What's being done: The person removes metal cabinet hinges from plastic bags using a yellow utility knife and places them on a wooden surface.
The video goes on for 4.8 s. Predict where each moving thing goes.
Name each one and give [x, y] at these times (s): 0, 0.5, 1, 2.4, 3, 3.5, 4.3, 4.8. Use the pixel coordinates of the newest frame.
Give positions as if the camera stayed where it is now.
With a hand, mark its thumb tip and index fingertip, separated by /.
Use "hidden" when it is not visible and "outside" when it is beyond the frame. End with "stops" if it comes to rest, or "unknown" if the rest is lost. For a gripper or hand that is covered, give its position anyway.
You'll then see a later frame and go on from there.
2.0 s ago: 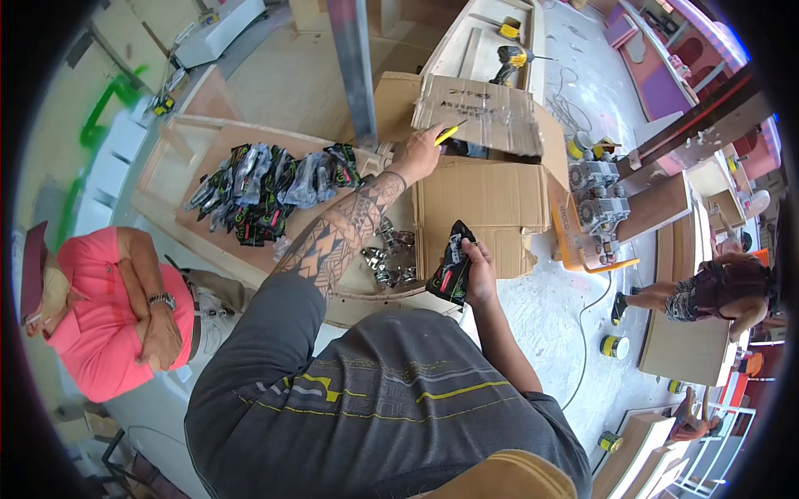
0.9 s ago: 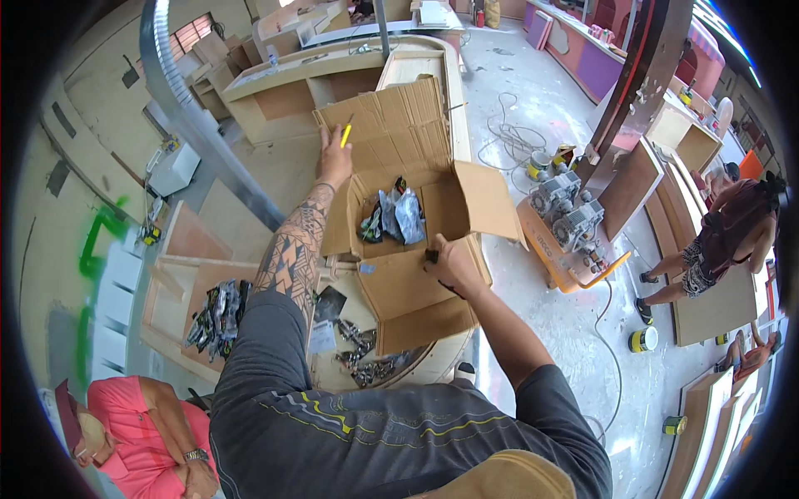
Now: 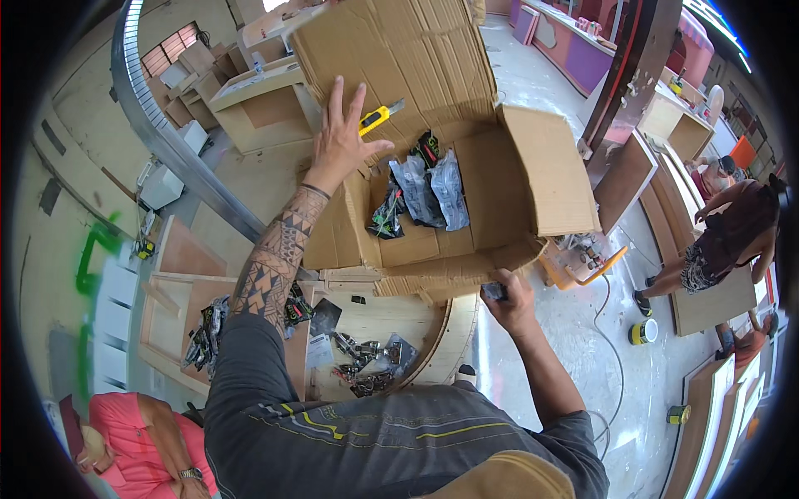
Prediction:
yellow utility knife: [376, 119] [353, 125] [351, 116] [359, 187] [309, 296] [332, 288] [343, 378] [360, 387]
cardboard box: [431, 200] [454, 196] [425, 192] [416, 232] stops
black and clear plastic hinge bag: [496, 292] [516, 292] [531, 202] [474, 220] [484, 315] [471, 308] [380, 388] [384, 384]
left hand: [388, 144]/[362, 84] [354, 135]/[341, 118] [347, 136]/[337, 120] [359, 203]/[348, 193] [317, 297]/[301, 290] [344, 292]/[347, 301] [353, 375]/[339, 367] [364, 395]/[353, 392]
right hand: [484, 291]/[494, 274] [509, 292]/[516, 278] [524, 198]/[527, 178] [471, 224]/[467, 210] [468, 288]/[473, 268] [454, 283]/[463, 261] [375, 363]/[377, 366] [377, 367]/[383, 366]

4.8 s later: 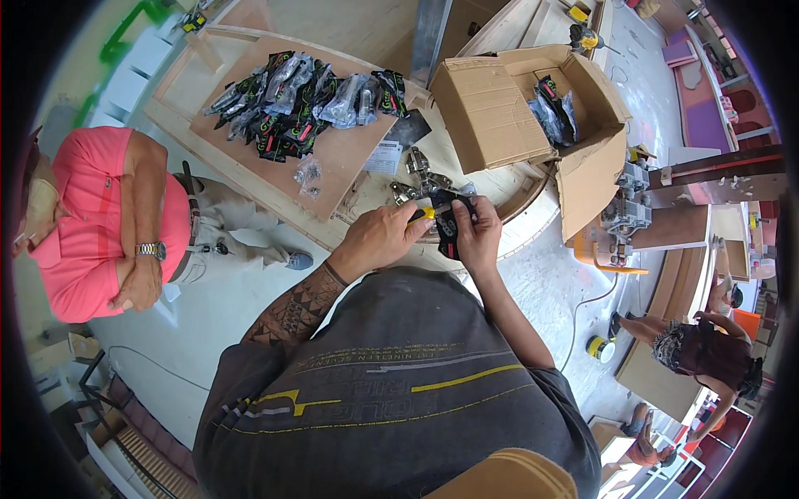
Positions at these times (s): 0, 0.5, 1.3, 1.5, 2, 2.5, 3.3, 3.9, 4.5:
yellow utility knife: [424, 213] [435, 174] [417, 199] [453, 194] [414, 166] [322, 140] [431, 187] [312, 165] [258, 93]
black and clear plastic hinge bag: [451, 225] [489, 217] [503, 212] [486, 210] [478, 221] [472, 220] [475, 216] [616, 137] [543, 105]
metal cabinet hinge: hidden hidden hidden hidden [440, 182] [334, 167] hidden hidden hidden
left hand: [427, 224]/[411, 215] [438, 184]/[425, 188] [430, 203]/[424, 193] [464, 202]/[461, 189] [432, 173]/[427, 175] [327, 143]/[321, 143] [441, 197]/[439, 184] [322, 168]/[316, 166] [267, 101]/[255, 89]
right hand: [457, 202]/[461, 205] [511, 190]/[507, 194] [534, 186]/[528, 186] [514, 183]/[506, 184] [513, 195]/[502, 193] [485, 202]/[481, 198] [505, 201]/[492, 185] [639, 152]/[641, 162] [551, 135]/[562, 128]

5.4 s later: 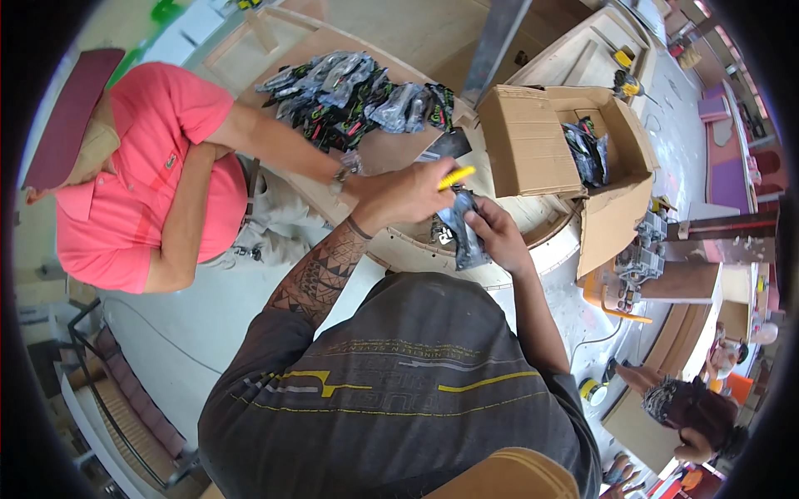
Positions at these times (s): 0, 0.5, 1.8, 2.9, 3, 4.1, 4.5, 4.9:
yellow utility knife: [456, 177] [493, 247] [522, 247] [496, 231] [495, 229] [465, 157] [484, 217] [486, 225]
black and clear plastic hinge bag: [464, 228] [494, 271] [531, 282] [505, 272] [505, 271] [498, 254] [495, 251] [491, 249]
left hand: [452, 192]/[454, 177] [492, 254]/[485, 243] [515, 251]/[499, 245] [511, 250]/[503, 247] [509, 248]/[502, 248] [472, 172]/[462, 171] [489, 231]/[482, 222] [485, 238]/[474, 227]
right hand: [467, 217]/[461, 212] [504, 258]/[501, 252] [547, 270]/[550, 266] [532, 233]/[516, 233] [531, 234]/[515, 232] [508, 244]/[479, 258] [508, 241]/[487, 253] [495, 243]/[488, 237]

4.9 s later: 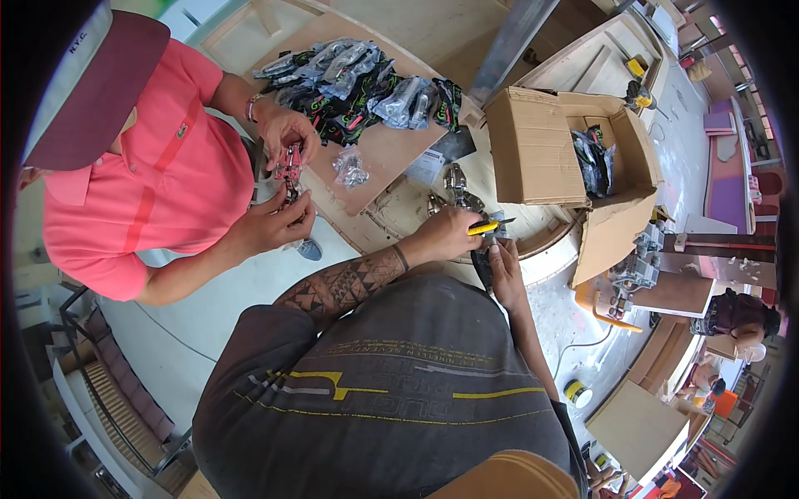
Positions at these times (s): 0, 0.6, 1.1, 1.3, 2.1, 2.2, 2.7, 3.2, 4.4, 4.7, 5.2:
yellow utility knife: [484, 228] [486, 225] [461, 213] [466, 220] [464, 219] [465, 221] [455, 209] [473, 221] [492, 227] [480, 219] [475, 210]
left hand: [482, 242]/[473, 230] [483, 236]/[485, 220] [460, 227]/[466, 216] [466, 233]/[466, 222] [470, 229]/[463, 220] [470, 230]/[460, 222] [457, 224]/[466, 219] [473, 230]/[471, 217] [487, 234]/[485, 223] [481, 230]/[478, 218] [479, 231]/[478, 232]
right hand: [492, 248]/[486, 240] [498, 243]/[494, 239] [491, 239]/[485, 248] [494, 239]/[488, 249] [488, 236]/[485, 247] [489, 235]/[486, 246] [486, 231]/[485, 246] [499, 234]/[491, 231] [506, 231]/[506, 231] [500, 230]/[500, 229] [492, 234]/[493, 234]

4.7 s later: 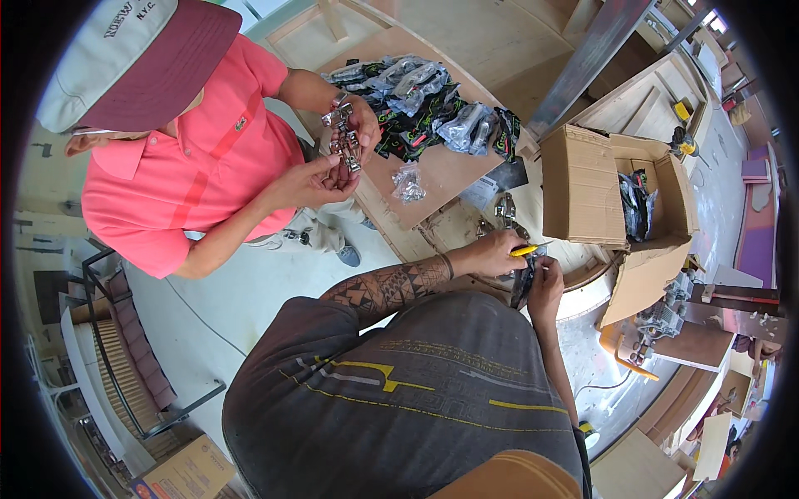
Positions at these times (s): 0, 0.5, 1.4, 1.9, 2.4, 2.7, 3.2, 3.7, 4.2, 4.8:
yellow utility knife: [524, 251] [522, 241] [531, 270] [518, 269] [508, 254] [499, 269] [515, 243] [498, 219] [496, 239] [538, 286]
black and clear plastic hinge bag: [523, 277] [519, 279] [525, 293] [511, 288] [512, 282] [509, 283] [544, 278] [561, 291] [564, 304] [546, 296]
metal cabinet hinge: hidden hidden hidden hidden hidden hidden [522, 259] [529, 241] [511, 249] hidden
left hand: [524, 261]/[523, 249] [523, 262]/[521, 263] [535, 278]/[529, 269] [519, 280]/[521, 268] [509, 267]/[509, 262] [494, 276]/[502, 266] [521, 259]/[525, 251] [512, 230]/[510, 225] [502, 251]/[497, 240] [534, 291]/[545, 282]
right hand: [541, 263]/[541, 262] [534, 266]/[535, 266] [545, 268]/[544, 268] [515, 289]/[516, 274] [504, 298]/[523, 268] [512, 297]/[519, 284] [553, 279]/[552, 268] [584, 296]/[580, 294] [586, 298]/[585, 294] [568, 294]/[565, 281]

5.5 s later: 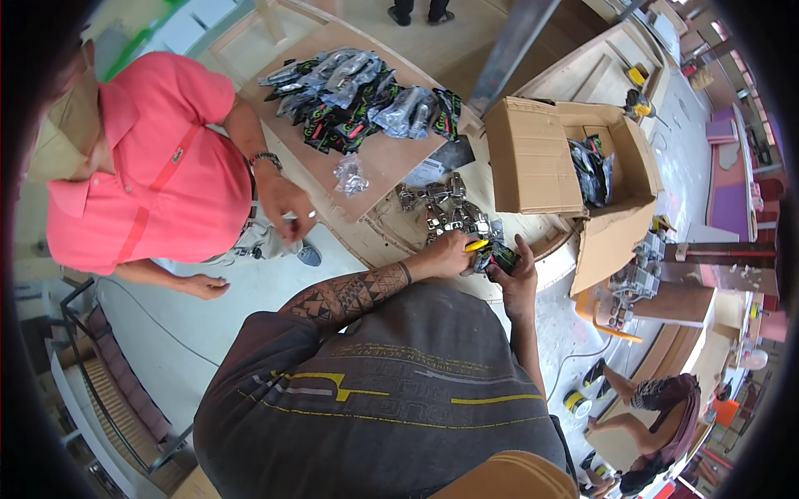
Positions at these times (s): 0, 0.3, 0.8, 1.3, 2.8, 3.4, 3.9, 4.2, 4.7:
yellow utility knife: [476, 246] [480, 252] [469, 247] [428, 210] [401, 128] [434, 147] [425, 196] [440, 218] [467, 240]
black and clear plastic hinge bag: [496, 256] [493, 259] [484, 252] [535, 253] hidden hidden hidden hidden hidden
black and clear plastic hinge bag: hidden hidden hidden hidden [410, 111] [444, 171] [452, 237] [477, 251] [494, 261]
small clear screw packet: hidden hidden hidden [449, 216] [363, 156] stops
left hand: [478, 255]/[478, 250] [473, 259]/[481, 247] [469, 259]/[473, 246] [450, 223]/[454, 214] [403, 133]/[394, 113] [447, 158]/[446, 157] [444, 211]/[436, 205] [455, 228]/[446, 215] [464, 247]/[456, 234]
right hand: [493, 267]/[515, 237] [493, 263]/[510, 243] [490, 257]/[502, 235] [537, 258]/[548, 247] [457, 235]/[463, 222] [451, 190]/[468, 156] [468, 213]/[454, 209] [487, 223]/[483, 224] [502, 234]/[500, 235]

